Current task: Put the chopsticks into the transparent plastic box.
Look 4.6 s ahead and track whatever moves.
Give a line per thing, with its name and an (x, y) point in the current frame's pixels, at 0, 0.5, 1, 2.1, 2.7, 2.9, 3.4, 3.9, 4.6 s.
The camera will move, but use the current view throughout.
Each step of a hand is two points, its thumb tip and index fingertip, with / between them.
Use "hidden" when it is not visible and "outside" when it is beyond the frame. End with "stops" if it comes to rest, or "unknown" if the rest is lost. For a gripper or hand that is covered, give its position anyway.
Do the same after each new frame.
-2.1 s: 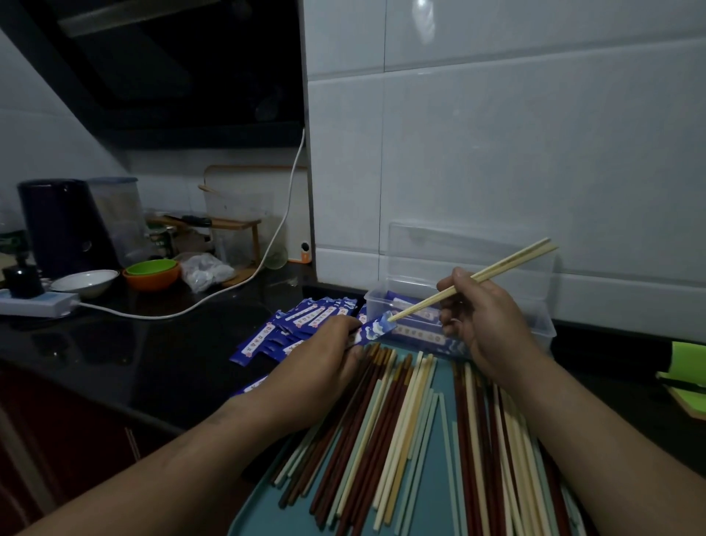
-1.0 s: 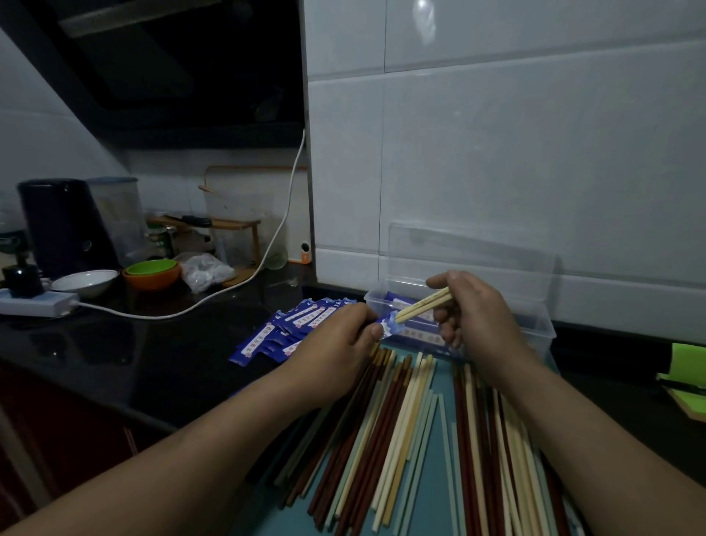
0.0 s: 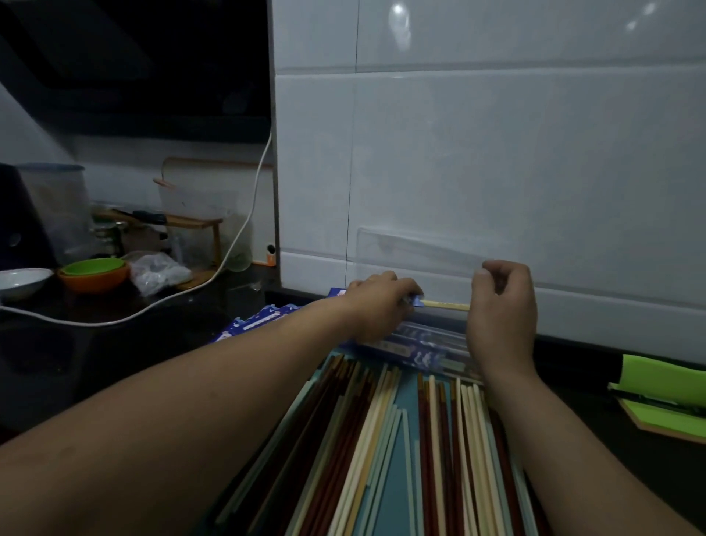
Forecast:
pair of pale wooden chopsticks: (413, 301) (412, 330) hidden hidden hidden hidden hidden hidden hidden
blue paper chopstick sleeve: (376, 297) (389, 324) (389, 324) (389, 324) (389, 324) (389, 324) hidden hidden hidden
pair of pale wooden chopsticks: (362, 451) (362, 451) (362, 451) (362, 451) (356, 462) (362, 461) (368, 413) (383, 343) (418, 311)
left hand: (411, 305)/(419, 292) (396, 305)/(405, 298) (379, 303)/(382, 299) (384, 401)/(377, 392) (391, 408)/(372, 396) (394, 405)/(375, 393) (395, 338)/(387, 359) (375, 330)/(391, 358) (352, 324)/(359, 355)
right hand: (486, 270)/(487, 262) (468, 273)/(456, 281) (419, 296)/(422, 318) (394, 376)/(396, 383) (395, 376)/(398, 388) (394, 372)/(398, 388) (388, 303)/(379, 330) (419, 281)/(401, 302) (407, 287)/(405, 309)

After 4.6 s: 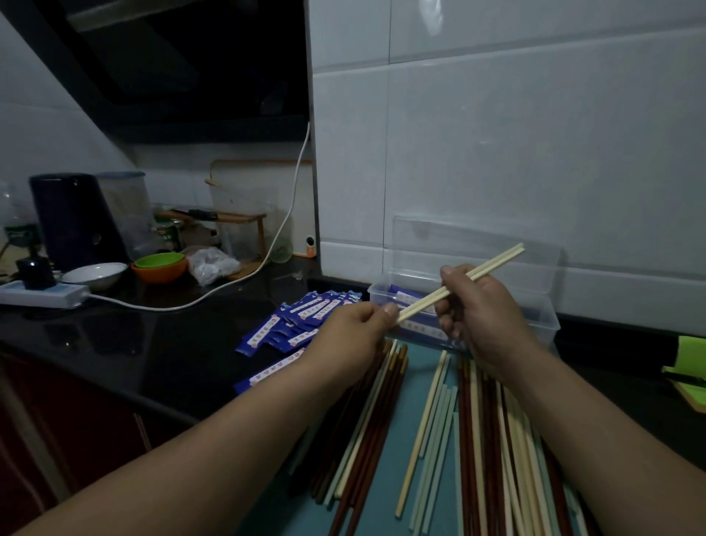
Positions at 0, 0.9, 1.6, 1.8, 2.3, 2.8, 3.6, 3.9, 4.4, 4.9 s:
pair of pale wooden chopsticks: (455, 287) (462, 284) (458, 286) (458, 286) (459, 287) (471, 276) (481, 274) (481, 276) (439, 296) (409, 311)
blue paper chopstick sleeve: hidden hidden hidden (326, 325) (349, 313) (370, 336) (344, 324) (342, 326) (371, 335) (374, 334)
left hand: (391, 303)/(399, 332) (319, 323)/(315, 319) (353, 320)/(336, 311) (343, 314)/(334, 309) (363, 305)/(360, 313) (388, 325)/(391, 329) (369, 316)/(372, 306) (364, 319)/(367, 308) (405, 325)/(391, 326) (408, 326)/(398, 324)
right hand: (443, 268)/(442, 289) (442, 273)/(433, 297) (441, 276)/(432, 300) (440, 276)/(431, 300) (442, 276)/(432, 301) (435, 278)/(432, 296) (470, 261)/(461, 281) (470, 262)/(461, 281) (411, 288)/(416, 303) (473, 255)/(451, 271)

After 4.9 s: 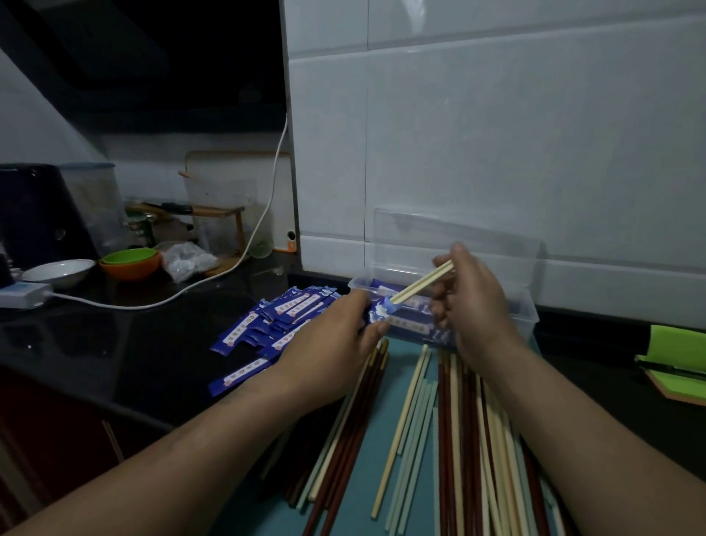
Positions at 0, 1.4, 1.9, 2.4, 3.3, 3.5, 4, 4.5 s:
pair of pale wooden chopsticks: (387, 305) (433, 279) hidden hidden hidden hidden hidden hidden
blue paper chopstick sleeve: (353, 329) (395, 274) (406, 299) stops
pair of yellowish wooden chopsticks: (400, 431) (400, 431) (400, 431) (400, 431) (401, 419) (396, 417) (392, 414) (398, 417)
left hand: (388, 320)/(377, 319) (425, 278)/(437, 270) (410, 276)/(410, 280) (353, 321)/(358, 317) (368, 385)/(357, 374) (370, 388)/(355, 383) (387, 406)/(368, 378) (383, 396)/(372, 380)
right hand: (453, 247)/(431, 263) (494, 261)/(486, 241) (470, 273)/(452, 273) (419, 284)/(414, 288) (386, 364)/(402, 369) (388, 363)/(400, 376) (394, 362)/(400, 392) (394, 359)/(404, 383)

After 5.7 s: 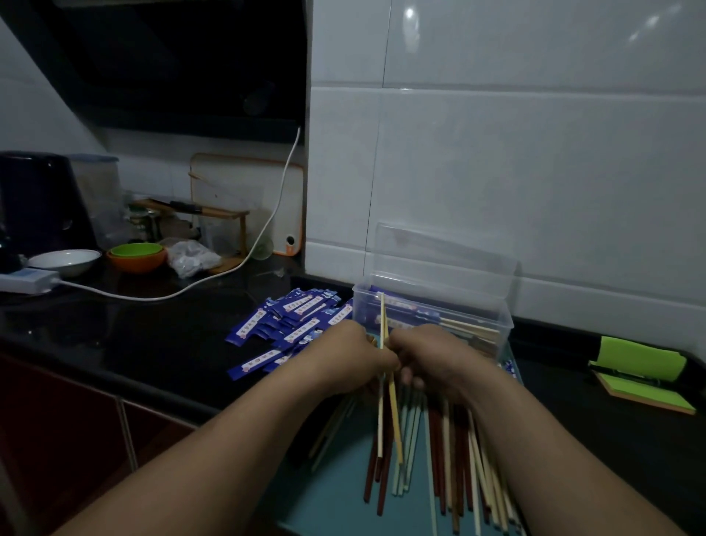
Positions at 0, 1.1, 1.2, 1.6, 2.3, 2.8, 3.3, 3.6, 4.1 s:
pair of yellowish wooden chopsticks: (387, 376) (403, 311) (411, 305) (417, 308) (431, 310) (428, 312) (454, 298) (458, 299) (428, 305)
blue paper chopstick sleeve: hidden hidden hidden (282, 338) (350, 339) (335, 332) (338, 332) (340, 333) (360, 324)
left hand: (391, 363)/(383, 373) (370, 328)/(374, 348) (359, 324)/(363, 337) (306, 333)/(295, 333) (356, 348)/(354, 329) (352, 336)/(352, 329) (363, 339)/(362, 328) (359, 341)/(350, 337) (381, 337)/(370, 324)
right hand: (388, 344)/(382, 358) (378, 311)/(372, 321) (382, 308)/(377, 317) (391, 306)/(386, 319) (405, 309)/(401, 322) (405, 309)/(397, 323) (432, 290)/(421, 305) (440, 289)/(429, 300) (400, 296)/(391, 313)

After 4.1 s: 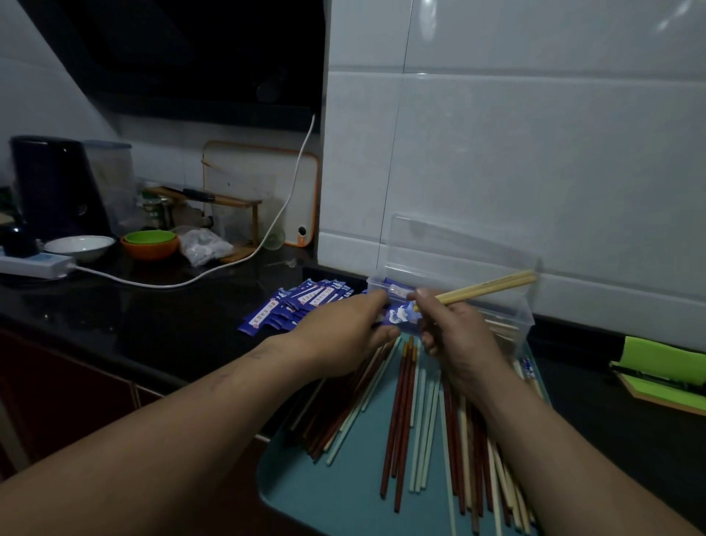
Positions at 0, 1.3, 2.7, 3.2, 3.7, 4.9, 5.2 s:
pair of yellowish wooden chopsticks: (447, 300) (461, 277) (446, 307) hidden hidden hidden hidden
blue paper chopstick sleeve: (375, 317) (431, 275) (418, 297) stops
bunch of brown and cream chopsticks: (483, 448) (483, 448) (480, 422) (467, 418) (437, 415) (422, 412) (422, 412)
left hand: (398, 330)/(386, 317) (392, 275)/(390, 241) (425, 387)/(390, 359) (406, 374)/(382, 348) (400, 368)/(376, 355) (406, 378)/(402, 375) (421, 378)/(410, 366)
right hand: (418, 290)/(407, 307) (519, 277)/(513, 278) (455, 383)/(491, 378) (456, 379)/(491, 376) (415, 397)/(452, 374) (418, 359)/(425, 361) (418, 350)/(427, 366)

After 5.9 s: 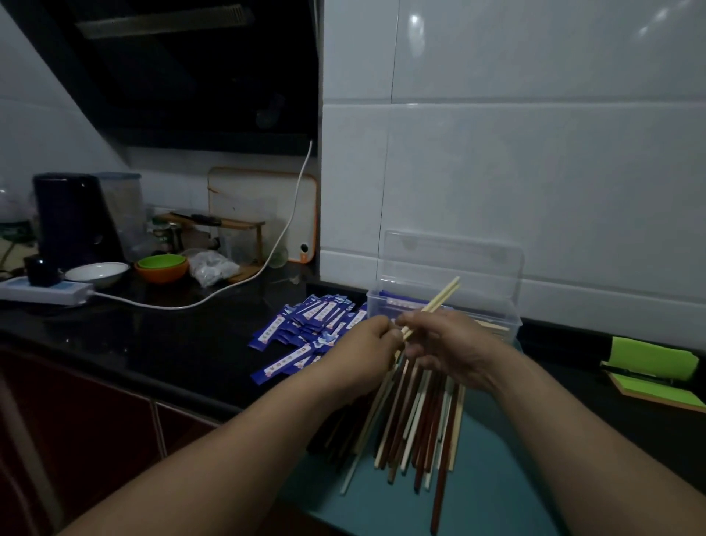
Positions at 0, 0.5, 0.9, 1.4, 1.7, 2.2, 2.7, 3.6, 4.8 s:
pair of pale wooden chopsticks: (406, 334) (435, 297) (435, 302) (439, 296) (481, 281) (484, 276) (454, 293) (390, 309) (448, 291)
blue paper chopstick sleeve: hidden hidden (290, 350) (333, 324) (369, 314) (365, 320) (365, 320) (364, 315) (415, 293)
left hand: (399, 330)/(404, 346) (364, 315)/(373, 320) (317, 358)/(302, 350) (350, 324)/(348, 321) (400, 307)/(396, 307) (391, 316)/(396, 297) (393, 319)/(396, 301) (389, 314)/(394, 296) (363, 295)/(360, 272)
right hand: (402, 320)/(397, 326) (406, 304)/(400, 317) (410, 309)/(402, 322) (415, 300)/(407, 313) (449, 284)/(440, 296) (451, 278)/(440, 289) (417, 295)/(406, 305) (440, 281)/(429, 291) (493, 277)/(484, 287)

